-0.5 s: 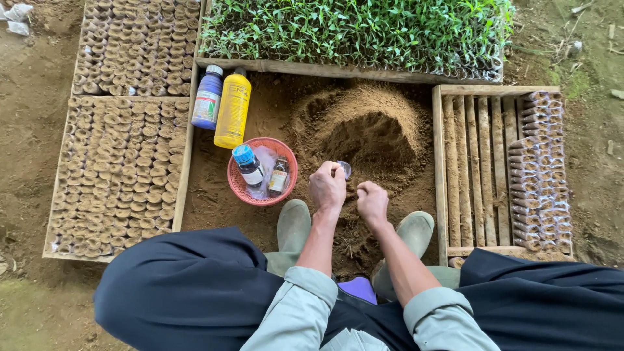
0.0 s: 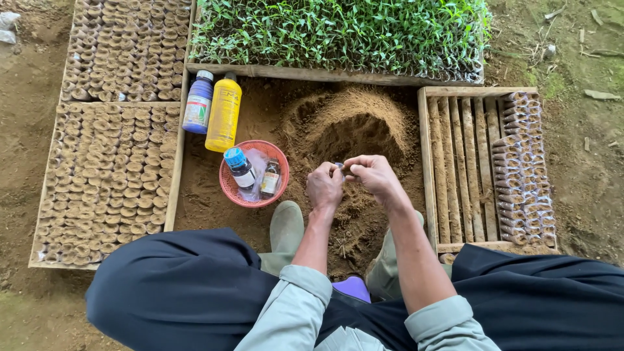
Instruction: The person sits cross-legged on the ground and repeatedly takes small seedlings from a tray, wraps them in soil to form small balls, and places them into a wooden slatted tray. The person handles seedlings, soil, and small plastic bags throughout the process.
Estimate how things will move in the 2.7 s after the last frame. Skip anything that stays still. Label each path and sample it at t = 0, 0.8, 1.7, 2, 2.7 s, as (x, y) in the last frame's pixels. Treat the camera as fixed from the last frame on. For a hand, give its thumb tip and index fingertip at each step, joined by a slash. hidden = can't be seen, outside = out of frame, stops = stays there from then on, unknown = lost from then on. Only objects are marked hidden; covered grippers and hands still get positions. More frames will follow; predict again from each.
small clear plastic bag: (341, 169) (344, 172) (338, 177) (338, 173) (331, 177)
left hand: (337, 173)/(340, 172) (342, 174)/(345, 173) (334, 171)/(338, 170) (330, 169)/(333, 164) (319, 168)/(326, 163)
right hand: (353, 169)/(346, 164) (359, 181)/(351, 174) (350, 185)/(345, 181) (339, 184)/(339, 175) (339, 204)/(360, 199)

